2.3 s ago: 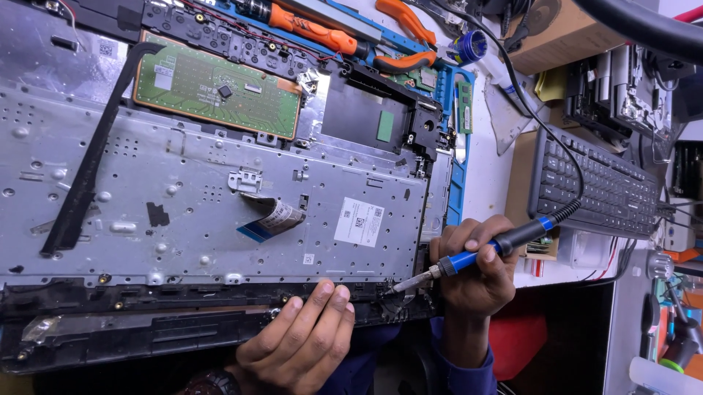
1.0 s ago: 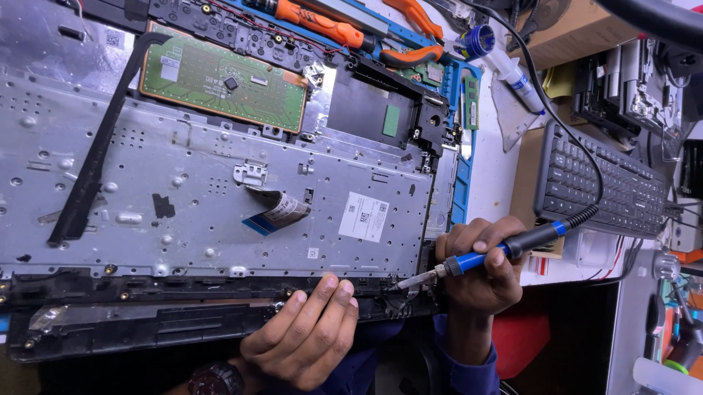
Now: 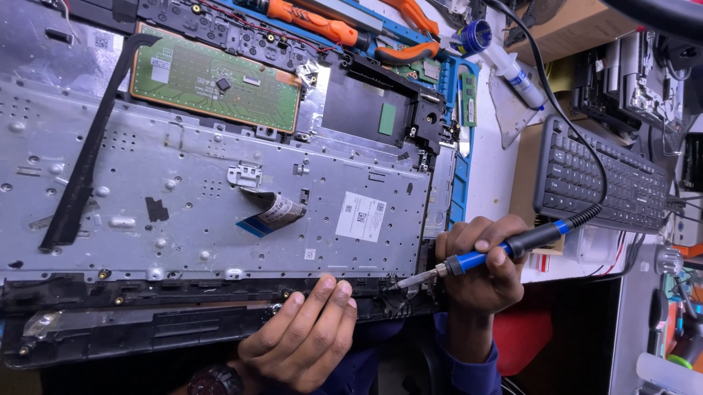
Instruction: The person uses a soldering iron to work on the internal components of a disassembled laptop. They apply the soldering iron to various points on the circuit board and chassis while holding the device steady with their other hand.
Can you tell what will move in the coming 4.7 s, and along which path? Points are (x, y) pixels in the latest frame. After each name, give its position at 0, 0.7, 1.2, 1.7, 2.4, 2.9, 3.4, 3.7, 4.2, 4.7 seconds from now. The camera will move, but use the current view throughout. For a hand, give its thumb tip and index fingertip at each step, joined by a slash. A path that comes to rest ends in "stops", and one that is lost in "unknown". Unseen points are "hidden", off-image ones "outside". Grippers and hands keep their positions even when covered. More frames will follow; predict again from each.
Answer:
blue and black soldering iron: (491, 252) (492, 250) (488, 250) (488, 247) (484, 244) (489, 246) (505, 249) (498, 248) (486, 253) (480, 252)
left hand: (345, 305)/(354, 299) (347, 304)/(356, 298) (345, 304)/(354, 298) (345, 303)/(355, 298) (348, 304)/(356, 297) (349, 304)/(358, 296) (343, 319)/(349, 299) (341, 321)/(347, 302) (347, 321)/(351, 301) (349, 319)/(353, 298)
right hand: (495, 251)/(485, 251) (497, 248)/(486, 248) (492, 247)/(481, 247) (497, 245)/(483, 244) (493, 240)/(479, 240) (495, 241)/(483, 243) (513, 255)/(498, 240) (511, 262)/(484, 244) (476, 256)/(471, 246) (468, 252)/(466, 247)

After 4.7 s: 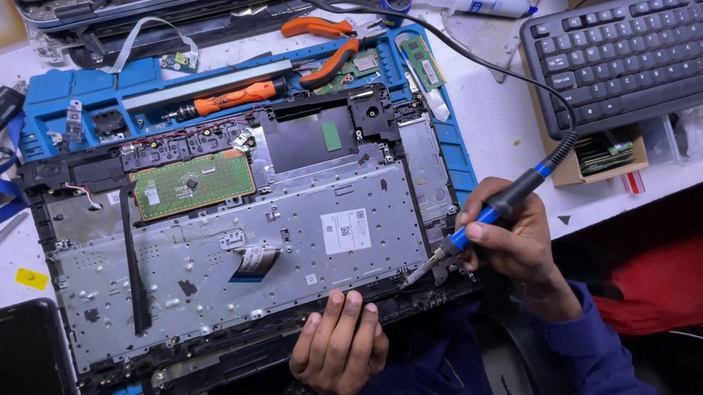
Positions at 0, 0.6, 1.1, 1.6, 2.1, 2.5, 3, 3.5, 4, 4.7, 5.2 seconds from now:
blue and black soldering iron: (483, 221) (486, 222) (490, 223) (492, 225) (495, 225) (489, 226) (492, 228) (495, 225) (496, 220) (408, 197) (403, 225)
left hand: (372, 326)/(374, 305) (373, 328)/(374, 306) (371, 328)/(375, 306) (371, 327)/(374, 305) (371, 329)/(376, 304) (372, 328)/(375, 304) (372, 326)/(376, 304) (370, 327)/(375, 304) (369, 329)/(375, 305) (362, 335)/(371, 306) (355, 339)/(367, 309)
right hand: (467, 227)/(469, 221) (476, 230)/(475, 221) (475, 234)/(475, 225) (477, 236)/(477, 228) (482, 236)/(483, 226) (471, 236)/(475, 227) (476, 240)/(478, 229) (480, 237)/(482, 227) (482, 229)/(486, 220) (393, 208)/(401, 211) (377, 248)/(392, 243)

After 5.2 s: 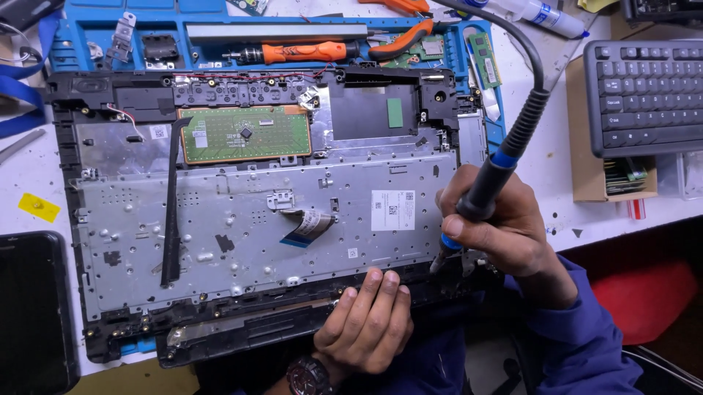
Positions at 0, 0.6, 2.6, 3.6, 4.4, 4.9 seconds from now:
blue and black soldering iron: (477, 205) (481, 246) (579, 233) (562, 255) (577, 273) (577, 270)
black desktop keyboard: (659, 97) (659, 97) (659, 97) outside outside outside
left hand: (398, 313)/(408, 287) (398, 319)/(407, 290) (621, 365)/(633, 290) outside outside outside
right hand: (448, 224)/(458, 222) (443, 262)/(458, 263) (571, 248)/(545, 221) (554, 274)/(533, 236) (577, 284)/(549, 246) (577, 282)/(546, 245)

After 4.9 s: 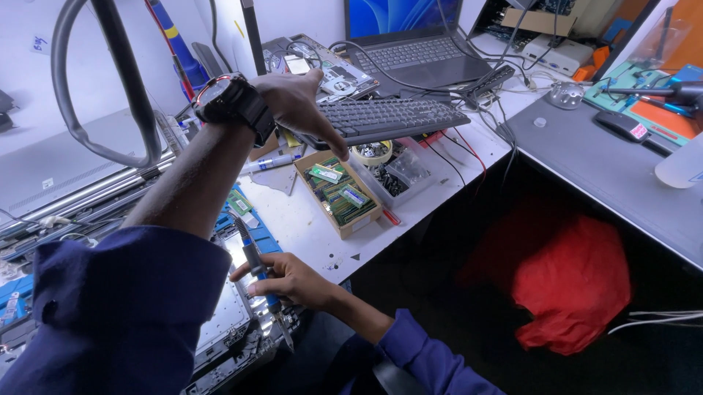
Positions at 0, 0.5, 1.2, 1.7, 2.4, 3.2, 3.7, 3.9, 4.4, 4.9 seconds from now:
blue and black soldering iron: (264, 283) (263, 284) (265, 286) (265, 285) (264, 284) (272, 288) (250, 293) (234, 275) stops
black desktop keyboard: (384, 118) (385, 119) (385, 122) (383, 122) (384, 125) (381, 144) (373, 153) stops
left hand: (350, 153)/(322, 74) (351, 154)/(322, 75) (350, 154)/(323, 77) (351, 154)/(323, 80) (350, 163)/(309, 95) (328, 202)/(311, 135) (198, 294)/(134, 227) (103, 385)/(65, 357) (189, 381)/(197, 376) (187, 384)/(193, 376)
right hand: (248, 290)/(232, 280) (247, 290)/(231, 281) (249, 290)/(232, 280) (250, 291)/(235, 281) (243, 288)/(227, 271) (250, 290)/(243, 270) (242, 282)/(242, 286) (232, 279)/(233, 275) (234, 281)/(245, 269) (235, 285)/(242, 276)

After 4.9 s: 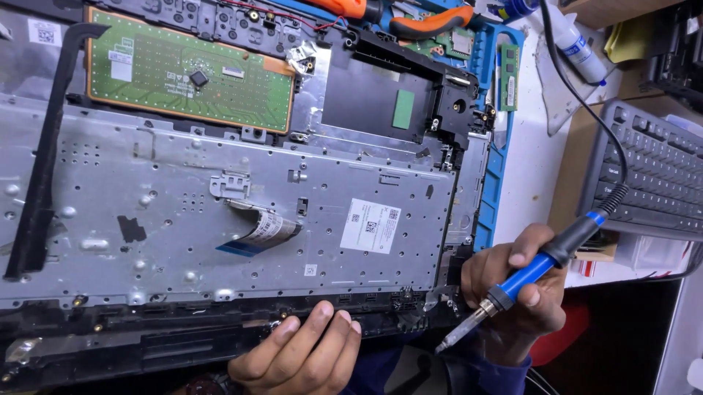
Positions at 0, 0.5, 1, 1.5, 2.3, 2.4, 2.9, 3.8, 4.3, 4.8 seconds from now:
blue and black soldering iron: (531, 273) (546, 293) (522, 265) (531, 275) (521, 280) stops
right hand: (524, 287)/(520, 265) (543, 324)/(530, 274) (526, 275)/(514, 261) (532, 280)/(521, 271) (505, 283)/(506, 274) stops

